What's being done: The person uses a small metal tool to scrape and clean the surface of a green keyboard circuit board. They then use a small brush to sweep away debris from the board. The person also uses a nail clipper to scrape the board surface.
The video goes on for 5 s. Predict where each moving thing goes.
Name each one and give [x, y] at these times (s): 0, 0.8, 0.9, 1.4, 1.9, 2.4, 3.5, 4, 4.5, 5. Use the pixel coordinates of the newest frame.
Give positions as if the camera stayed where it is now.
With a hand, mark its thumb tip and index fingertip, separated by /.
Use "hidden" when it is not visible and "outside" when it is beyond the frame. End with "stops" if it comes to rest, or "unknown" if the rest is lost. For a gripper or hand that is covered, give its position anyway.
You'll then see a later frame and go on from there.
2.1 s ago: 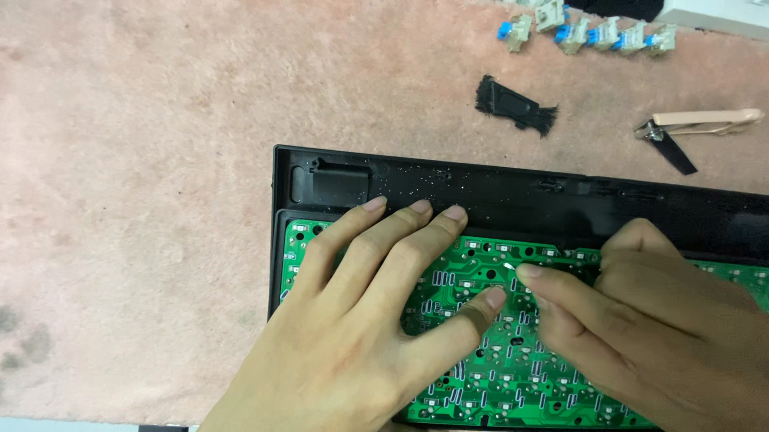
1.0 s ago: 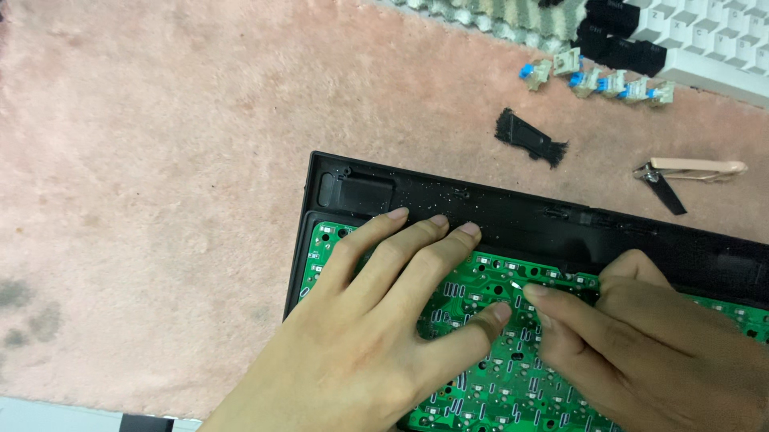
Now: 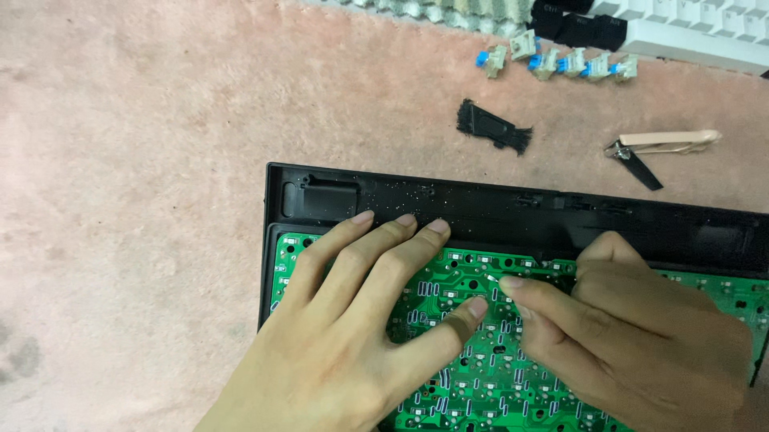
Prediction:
small metal screwdriver: [495, 280] [493, 279] [495, 283] [493, 279] [494, 279] [494, 283] [571, 268] [595, 248] [731, 290] [559, 91]
left hand: [466, 341]/[474, 310] [479, 326]/[480, 307] [476, 330]/[479, 309] [477, 325]/[469, 316] [476, 327]/[473, 313] [478, 329]/[474, 310] [479, 362]/[505, 305] [477, 393]/[491, 260] [436, 355]/[483, 269] [444, 343]/[463, 320]
right hand: [547, 327]/[510, 289] [552, 344]/[513, 293] [581, 313]/[516, 299] [564, 338]/[507, 298] [581, 321]/[511, 300] [586, 324]/[506, 308] [577, 284]/[548, 229] [592, 260]/[563, 199] [657, 253]/[610, 195] [536, 162]/[533, 95]

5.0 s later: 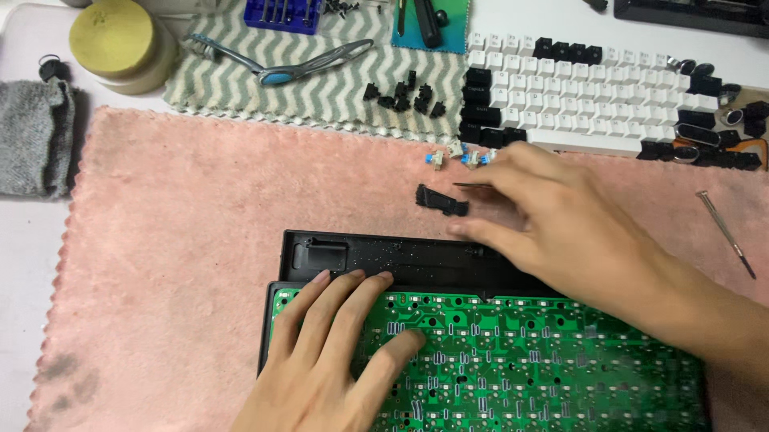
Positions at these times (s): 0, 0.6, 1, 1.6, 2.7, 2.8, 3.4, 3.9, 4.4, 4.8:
small metal screwdriver: [471, 185] [482, 341] [506, 305] [547, 243] [488, 329] [481, 328] [450, 315] [449, 316] [449, 320] [451, 324]
small black brush: [441, 202] [461, 261] [473, 299] [467, 205] stops
left hand: [400, 352]/[414, 336] [380, 365]/[403, 335] [390, 366]/[399, 340] [391, 372]/[404, 345] [418, 357]/[439, 317] [419, 353]/[439, 317] [410, 353]/[439, 315] outside/[442, 315] outside/[442, 317] outside/[442, 320]
right hand: [463, 229]/[458, 187] [483, 316]/[449, 314] [468, 330]/[445, 318] [519, 238]/[486, 190] [465, 319]/[448, 309] [459, 316]/[444, 311] [466, 314]/[447, 310] [469, 316]/[441, 305] stops

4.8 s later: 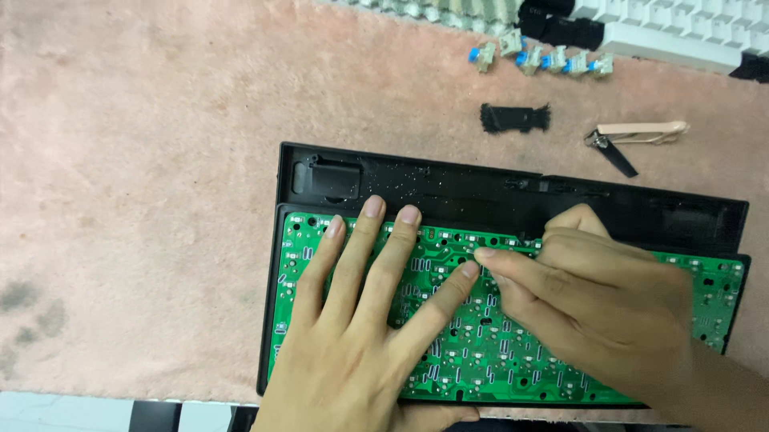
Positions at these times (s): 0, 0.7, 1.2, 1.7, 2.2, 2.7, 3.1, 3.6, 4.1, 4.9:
small metal screwdriver: [482, 263] [476, 257] [473, 259] [474, 256] [473, 254] [472, 253] [474, 252] [473, 252] [472, 251] [604, 162]
left hand: [496, 420]/[479, 260] [494, 425]/[477, 257] [490, 424]/[477, 256] [491, 424]/[475, 258] [493, 422]/[475, 259] [489, 419]/[475, 259] [491, 419]/[475, 257] [488, 419]/[475, 258] [493, 420]/[476, 257] [432, 326]/[456, 280]
right hand: [508, 255]/[473, 246] [508, 257]/[476, 244] [507, 254]/[472, 245] [517, 246]/[480, 239] [528, 258]/[483, 242] [525, 250]/[486, 240] [522, 254]/[482, 241] [533, 256]/[487, 239] [529, 252]/[482, 241] [574, 163]/[568, 145]

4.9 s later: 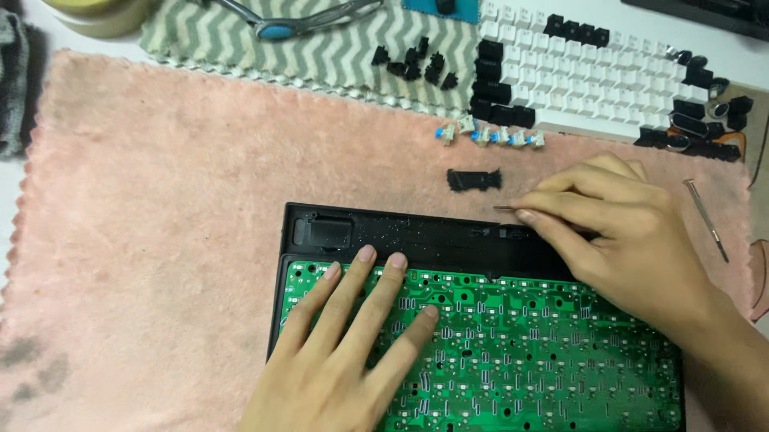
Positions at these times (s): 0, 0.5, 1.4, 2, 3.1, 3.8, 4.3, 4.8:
small metal screwdriver: [541, 215] hidden hidden [509, 210] [559, 211] [529, 267] [519, 282] [524, 293]
small black brush: [473, 180] [478, 188] [482, 247] [483, 179] [475, 179] stops
left hand: [417, 353]/[434, 314] [398, 355]/[431, 314] [398, 365]/[427, 308] [408, 348]/[429, 308] [457, 414]/[422, 309] [452, 405]/[419, 307] [448, 397]/[418, 307] [450, 394]/[417, 309]
right hand: [520, 216]/[513, 202] [468, 203]/[469, 188] [478, 278]/[448, 279] [501, 185]/[486, 162] [571, 230]/[563, 209] [513, 256]/[520, 260] [506, 272]/[510, 271] [512, 279]/[503, 276]

